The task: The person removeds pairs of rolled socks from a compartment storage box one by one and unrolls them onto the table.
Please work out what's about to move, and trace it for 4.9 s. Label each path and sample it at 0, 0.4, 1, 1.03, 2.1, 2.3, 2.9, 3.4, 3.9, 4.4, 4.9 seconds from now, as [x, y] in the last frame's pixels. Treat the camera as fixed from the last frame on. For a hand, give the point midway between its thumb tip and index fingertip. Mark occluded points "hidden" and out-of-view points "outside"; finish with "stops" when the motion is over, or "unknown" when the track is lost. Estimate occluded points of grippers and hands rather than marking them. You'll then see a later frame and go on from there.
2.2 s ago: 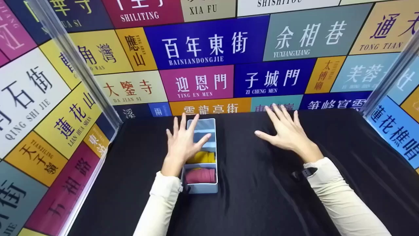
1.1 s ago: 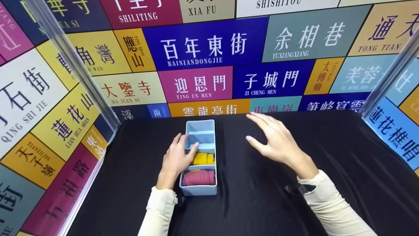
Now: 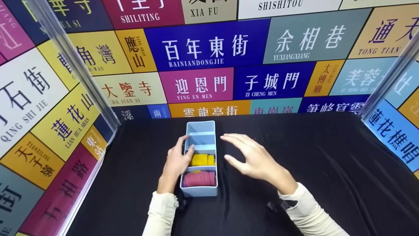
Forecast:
pink socks with purple cuffs: [200, 179] [200, 179] [200, 179] [200, 179] [198, 180] [197, 180] [198, 179] [198, 175] [204, 169] [216, 165] [235, 168]
right hand: [228, 144] [219, 155] [210, 169] [210, 169] [205, 179] [205, 179] [205, 176] [205, 169] [209, 164] [223, 159] [241, 163]

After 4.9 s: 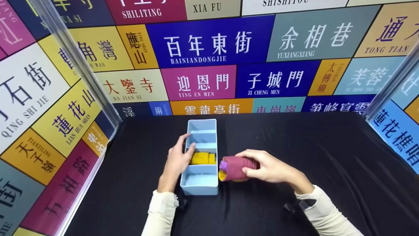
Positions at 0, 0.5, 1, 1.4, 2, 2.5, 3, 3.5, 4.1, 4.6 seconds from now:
pink socks with purple cuffs: [236, 168] [243, 172] [244, 168] [247, 167] [245, 164] [242, 164] [243, 162] stops
left hand: [197, 135] [197, 136] [202, 138] [244, 171] [248, 181] [249, 185] [250, 181] [249, 178] [246, 174] [246, 174]
right hand: [243, 163] [249, 162] [249, 163] [249, 159] [249, 161] [249, 156] [251, 153] [249, 153] [249, 145] [247, 144]

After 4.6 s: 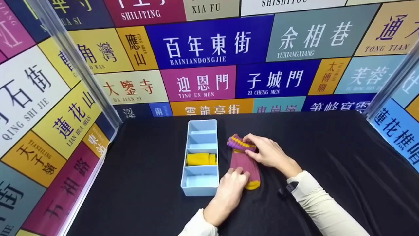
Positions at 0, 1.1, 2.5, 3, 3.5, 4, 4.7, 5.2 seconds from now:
left hand: [247, 174] [248, 181] [250, 186] [251, 185] [251, 186] [252, 186] [263, 189] [263, 185]
right hand: [248, 144] [246, 136] [252, 128] [252, 128] [253, 135] [263, 134] [270, 131] [269, 130]

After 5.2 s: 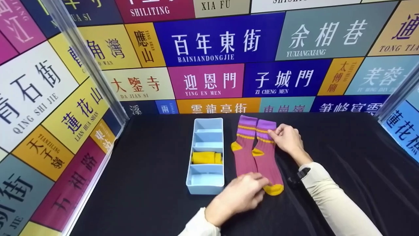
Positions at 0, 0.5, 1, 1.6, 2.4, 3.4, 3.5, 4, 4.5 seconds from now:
yellow socks with striped cuffs: [207, 158] [207, 158] [207, 158] [207, 158] [198, 159] [201, 161] [202, 160] [201, 159] [205, 153]
left hand: [270, 185] [236, 150] [204, 139] [200, 139] stops
right hand: [276, 130] [264, 134] [246, 139] [222, 152] [211, 156] [216, 159] [216, 159] [216, 157] [219, 148]

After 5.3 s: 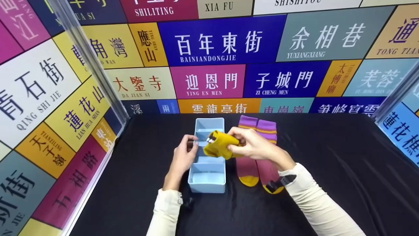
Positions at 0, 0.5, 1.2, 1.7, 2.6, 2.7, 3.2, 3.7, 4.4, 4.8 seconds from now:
yellow socks with striped cuffs: [221, 145] [248, 148] [286, 161] [296, 172] [294, 168] [294, 168] [295, 169] [295, 169] [297, 170] [299, 170]
left hand: [202, 138] [202, 138] [202, 138] [210, 138] [296, 185] [297, 186] [295, 191] [298, 193] [301, 196] [302, 197]
right hand: [231, 143] [259, 143] [294, 154] [303, 163] [301, 162] [300, 163] [299, 160] [301, 152] stops

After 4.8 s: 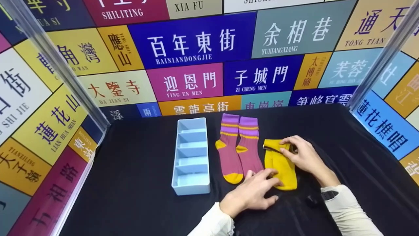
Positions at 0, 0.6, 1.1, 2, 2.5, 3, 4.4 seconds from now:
yellow socks with striped cuffs: [280, 163] [281, 162] [281, 161] [280, 156] [280, 156] [282, 153] [289, 151]
right hand: [285, 144] [283, 139] [279, 137] [280, 122] [279, 124] [289, 127] [311, 147]

